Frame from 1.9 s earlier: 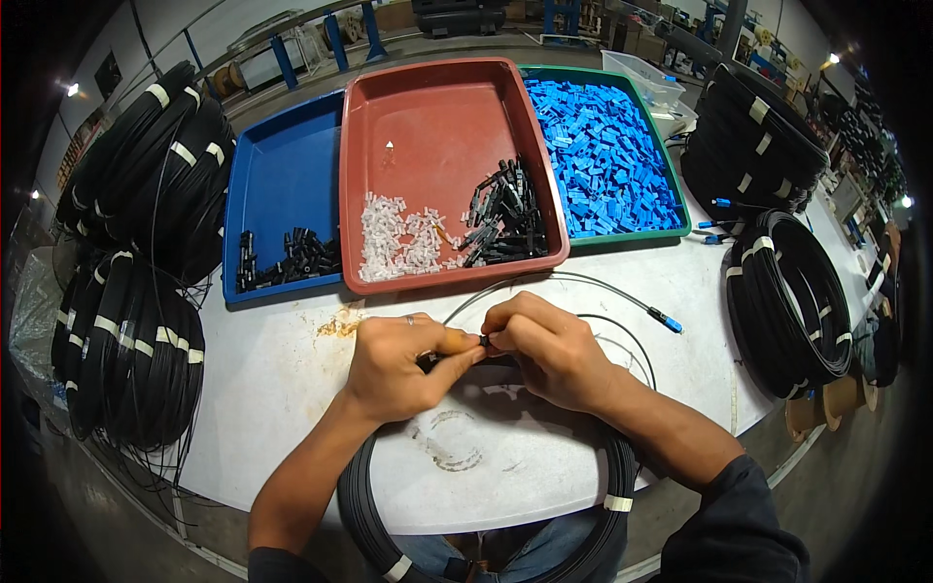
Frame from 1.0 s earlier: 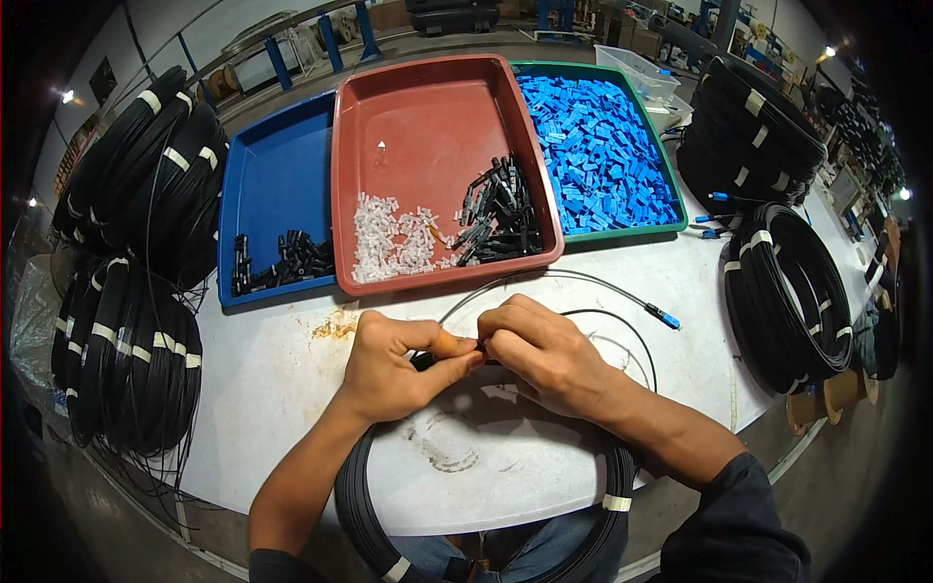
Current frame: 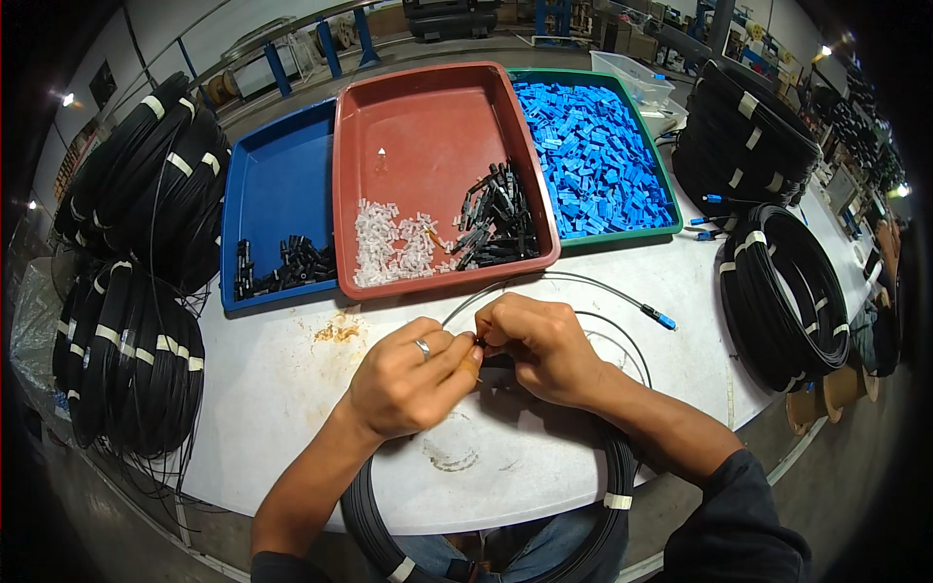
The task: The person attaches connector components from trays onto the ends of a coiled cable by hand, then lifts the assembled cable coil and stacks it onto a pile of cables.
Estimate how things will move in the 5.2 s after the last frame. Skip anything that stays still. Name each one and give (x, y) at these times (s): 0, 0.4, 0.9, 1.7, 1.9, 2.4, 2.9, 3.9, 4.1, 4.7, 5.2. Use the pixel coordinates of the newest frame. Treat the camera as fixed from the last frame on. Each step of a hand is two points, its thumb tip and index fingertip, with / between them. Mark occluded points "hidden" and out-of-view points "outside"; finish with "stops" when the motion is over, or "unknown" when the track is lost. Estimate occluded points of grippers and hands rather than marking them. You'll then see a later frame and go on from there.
black cable coil with white tape and blue connectors: (488, 474) (488, 474) (488, 474) (488, 474) (488, 474) (488, 474) (488, 474) (488, 474) (489, 474) (489, 472) (332, 521)
blue and black cable connector: (470, 340) (467, 341) (465, 340) (463, 337) (463, 337) (472, 339) (465, 342) (454, 347) (452, 342) (447, 336) (446, 315)
left hand: (467, 356)/(464, 360) (471, 354)/(467, 343) (468, 353)/(466, 357) (473, 346)/(445, 266) (472, 348)/(448, 269) (471, 352)/(469, 341) (469, 347)/(477, 330) (358, 288)/(344, 243) (339, 418)/(310, 376) outside/(381, 528) outside
right hand: (502, 356)/(493, 338) (496, 353)/(495, 344) (506, 344)/(502, 336) (494, 329)/(515, 275) (496, 326)/(516, 273) (508, 337)/(500, 334) (501, 337)/(501, 319) (484, 340)/(478, 318) (476, 370)/(476, 322) (480, 372)/(472, 313) (432, 385)/(425, 168)

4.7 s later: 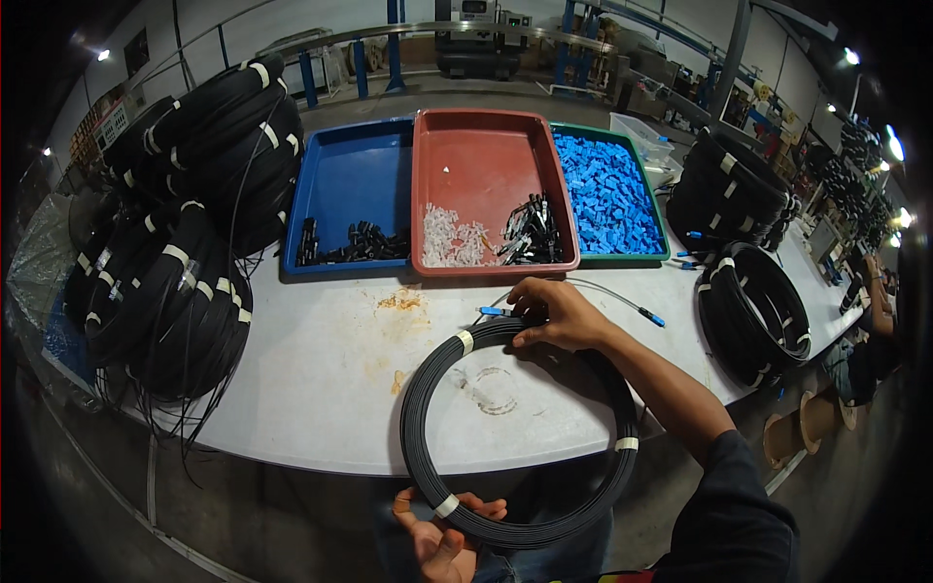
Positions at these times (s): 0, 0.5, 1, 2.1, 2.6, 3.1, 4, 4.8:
black cable coil with white tape and blue connectors: (518, 431) (436, 407) (530, 448) (549, 431) (528, 437) (523, 435) (554, 443) (768, 322)
blue and black cable connector: (496, 312) (565, 238) (662, 396) (648, 421) (648, 421) hidden hidden hidden
left hand: (460, 529)/(414, 484) (416, 550)/(302, 506) (516, 537)/(537, 571) (500, 352)/(512, 287) (499, 287)/(517, 267) (467, 323)/(494, 315) (463, 426)/(471, 356) (718, 291)/(717, 250)
right hand: (515, 347)/(512, 301) (525, 304)/(537, 177) (605, 375)/(613, 331) (598, 305)/(596, 301) (570, 298)/(571, 289) (582, 344)/(577, 337) (639, 457)/(655, 413) (811, 345)/(817, 319)

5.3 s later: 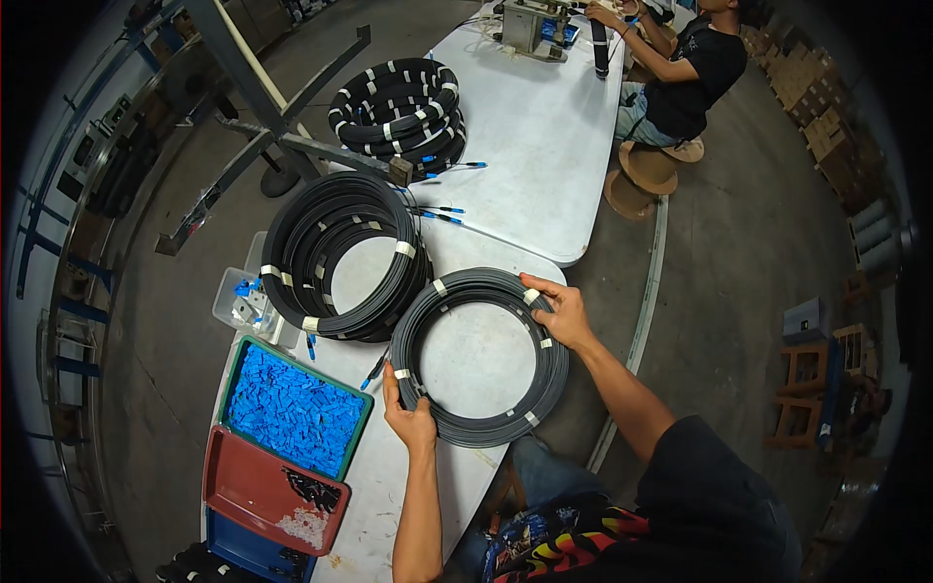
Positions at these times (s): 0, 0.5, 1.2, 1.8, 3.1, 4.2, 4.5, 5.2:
black cable coil with white tape and bare ends: hidden hidden hidden hidden outside (392, 581) (415, 560) (411, 565)
left hand: (421, 403)/(388, 363) (418, 400)/(388, 363) (443, 416)/(393, 383) (412, 450)/(359, 442) outside outside (381, 573)/(351, 558) (358, 576)/(347, 578)
right hand: (536, 315)/(521, 282) (533, 315)/(520, 282) (547, 347)/(552, 301) (539, 334)/(557, 290) outside (427, 554)/(433, 549) (473, 548)/(472, 545) (504, 566)/(507, 554)

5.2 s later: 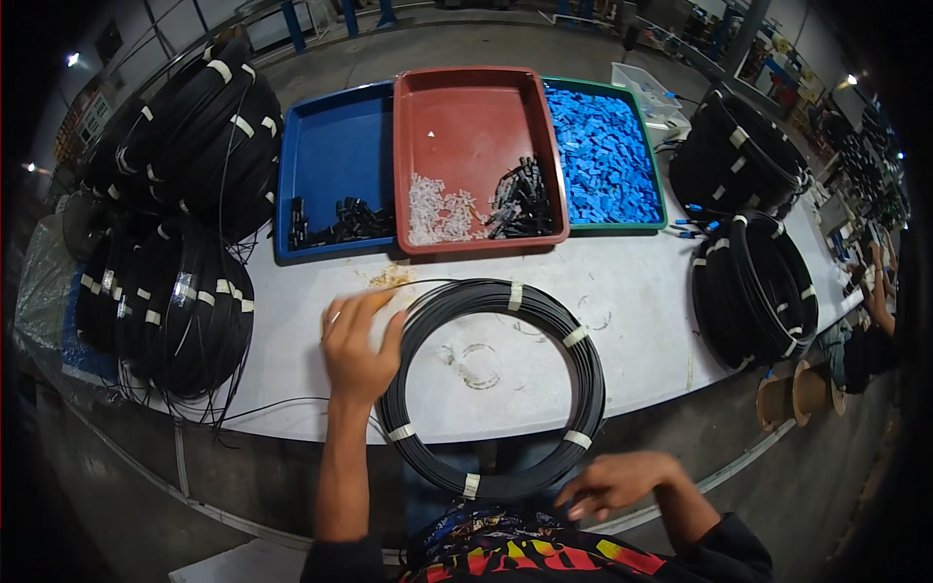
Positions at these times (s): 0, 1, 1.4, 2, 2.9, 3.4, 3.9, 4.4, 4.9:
black cable coil with white tape and bare ends: (491, 389) (485, 394) (483, 392) (491, 392) (473, 402) (465, 402) stops
left hand: (399, 321)/(388, 302) (326, 360)/(304, 346) (346, 370)/(333, 364) (403, 348)/(402, 324) (457, 331)/(486, 308) (465, 338)/(471, 322) (307, 246)/(307, 235) (319, 236)/(323, 225) (321, 229)/(323, 220)
right hand: (565, 513)/(561, 507) (422, 280)/(419, 280) (436, 261)/(431, 250) (566, 165)/(567, 158) (421, 236)/(425, 236) (448, 272)/(451, 273) (448, 285)/(449, 283) stops

